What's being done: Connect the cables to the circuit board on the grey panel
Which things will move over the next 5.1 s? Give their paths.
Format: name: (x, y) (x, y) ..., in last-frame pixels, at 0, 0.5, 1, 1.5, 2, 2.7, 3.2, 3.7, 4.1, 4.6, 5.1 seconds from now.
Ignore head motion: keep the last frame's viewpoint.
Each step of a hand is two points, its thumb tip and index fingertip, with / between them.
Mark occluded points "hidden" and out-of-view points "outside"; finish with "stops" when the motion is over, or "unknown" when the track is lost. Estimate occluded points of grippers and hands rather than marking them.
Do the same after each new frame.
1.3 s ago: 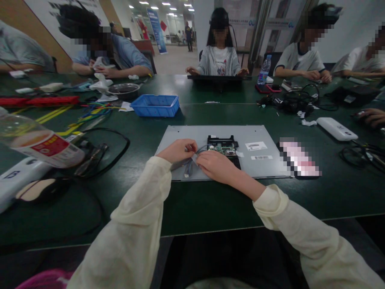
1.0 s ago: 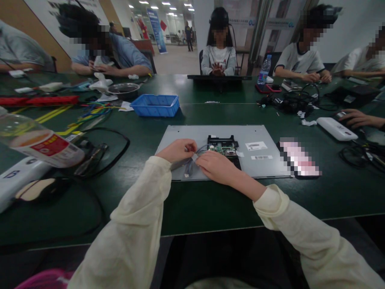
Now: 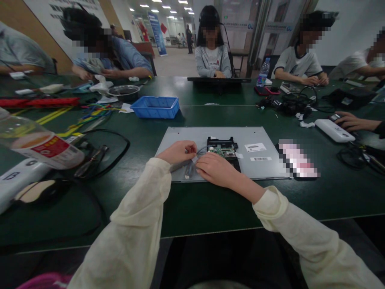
short white tape piece: (239, 156) (239, 156) (239, 156) (239, 156) (240, 156) (260, 144) (260, 143) hidden hidden hidden hidden
tiny white tape piece: (214, 138) (214, 138) (214, 138) (214, 138) (214, 138) (214, 138) (214, 138) (214, 138) (214, 138) (243, 138) (242, 137)
left hand: (195, 155)/(196, 154) (196, 155)/(196, 154) (195, 148)/(195, 148) (195, 144)/(196, 145) (195, 146)/(196, 147) (209, 136)/(211, 135) (213, 136)/(213, 138) (236, 127)/(234, 130) (235, 131)/(235, 132) (194, 143)/(189, 138) (186, 147)/(189, 148)
right hand: (198, 172)/(198, 170) (198, 172)/(197, 170) (198, 171)/(196, 168) (239, 145)/(236, 145) (241, 156)/(240, 156) (262, 142)/(261, 142) (261, 141)/(259, 141) (261, 139)/(258, 139) (257, 140)/(255, 138) (244, 141)/(241, 138) (244, 137)/(241, 139)

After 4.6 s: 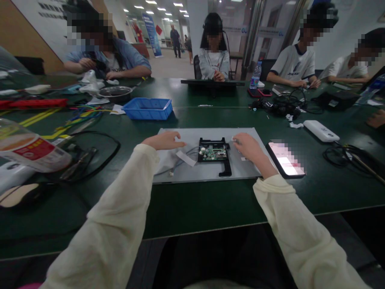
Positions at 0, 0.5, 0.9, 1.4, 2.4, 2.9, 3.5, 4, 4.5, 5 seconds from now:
long white tape strip: (186, 158) (184, 156) (167, 150) stops
short white tape piece: hidden hidden hidden hidden (245, 145) (245, 145) (245, 145) (246, 145) (246, 146) (237, 147)
tiny white tape piece: (233, 140) (233, 139) (235, 137) (235, 139) (206, 140) stops
left hand: (186, 145)/(181, 140) (178, 149)/(180, 150) (165, 142)/(169, 143) (208, 148)/(205, 136) (211, 155)/(203, 142) (211, 155)/(203, 140) (219, 160)/(223, 149) (220, 162)/(223, 153) stops
right hand: (236, 143)/(233, 140) (236, 139)/(233, 141) (239, 139)/(235, 139) (239, 140)/(235, 140) (208, 141)/(205, 143) (212, 140)/(207, 137) (248, 145)/(246, 140) (251, 147)/(248, 145) (250, 148)/(251, 146) (240, 149)/(238, 146)

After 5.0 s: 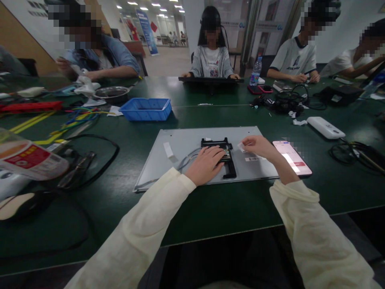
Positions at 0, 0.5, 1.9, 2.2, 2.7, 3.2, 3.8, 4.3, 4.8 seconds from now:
long white tape strip: (168, 149) (168, 149) hidden (169, 151) (172, 151) (184, 160) (185, 163) stops
short white tape piece: (241, 147) (234, 155) stops
left hand: (223, 163)/(227, 154) (223, 163)/(227, 155) (183, 140)/(186, 132) (167, 148)/(164, 138) (169, 142)/(168, 142) (183, 155)/(182, 154) (184, 157)/(187, 154) (184, 159)/(187, 157) (187, 163)/(187, 156)
right hand: (244, 149)/(241, 146) (236, 155)/(232, 153) (237, 146)/(234, 146) (236, 146)/(232, 145) (236, 145)/(232, 146) (233, 145)/(227, 142) (197, 170)/(185, 163) (192, 178)/(188, 178) (187, 190)/(187, 181)

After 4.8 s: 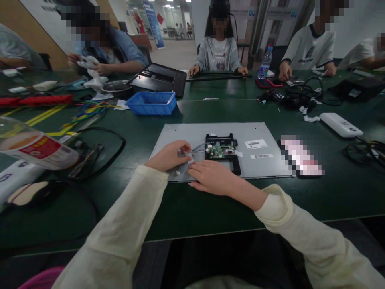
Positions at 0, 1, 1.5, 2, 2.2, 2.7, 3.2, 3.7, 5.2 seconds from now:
long white tape strip: (190, 159) (191, 161) (188, 154) (189, 156) (188, 156) (187, 157) (186, 157) (186, 159) (173, 145)
short white tape piece: (239, 153) (239, 153) (239, 153) (239, 153) (239, 153) (237, 150) (238, 147) (245, 143) (252, 139)
left hand: (190, 158)/(190, 151) (188, 152)/(190, 150) (184, 144)/(187, 143) (185, 144)/(189, 144) (185, 145)/(189, 145) (183, 145)/(188, 147) (183, 146)/(188, 147) (194, 160)/(194, 151) (203, 139)/(205, 132)
right hand: (189, 185)/(189, 176) (189, 188)/(192, 181) (195, 177)/(194, 173) (240, 135)/(235, 134) (246, 138)/(241, 138) (240, 154)/(236, 149) (241, 147)/(240, 149) (247, 142)/(246, 145) (254, 137)/(251, 137)

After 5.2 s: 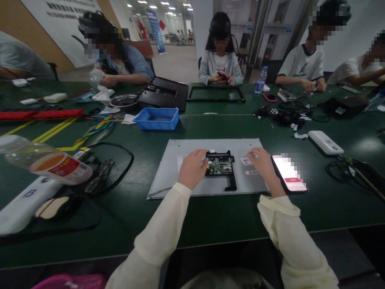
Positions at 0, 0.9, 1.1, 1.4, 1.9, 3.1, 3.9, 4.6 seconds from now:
tiny white tape piece: (212, 151) (230, 151) (235, 151) (241, 151) stops
left hand: (207, 159)/(209, 152) (227, 147)/(228, 149) (241, 150)/(241, 152) (236, 153)/(239, 153) (220, 167)/(216, 154) (219, 166)/(214, 154) stops
right hand: (251, 155)/(248, 154) (253, 151)/(249, 153) (256, 149)/(250, 151) (252, 150)/(247, 151) (242, 158)/(240, 153) (243, 154)/(241, 155) stops

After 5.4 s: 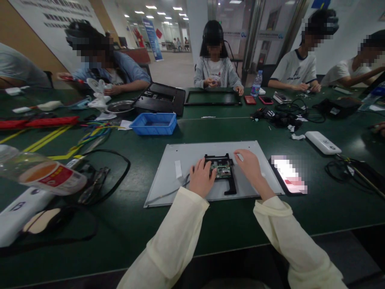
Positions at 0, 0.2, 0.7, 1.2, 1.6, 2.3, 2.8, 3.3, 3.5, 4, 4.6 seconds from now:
short white tape piece: hidden (253, 161) (253, 161) (253, 161) (253, 161) (251, 162) (249, 163) (240, 164) (235, 169) stops
tiny white tape piece: (236, 155) (225, 152) (211, 156) hidden hidden (210, 155) stops
right hand: (236, 155)/(233, 153) (223, 152)/(220, 151) (213, 156)/(210, 157) (214, 156)/(211, 158) (214, 156)/(210, 157) (240, 155)/(235, 152) (250, 164)/(248, 161) (243, 165)/(240, 162) (239, 169)/(237, 168) (236, 169)/(237, 169) (234, 171)/(235, 171)

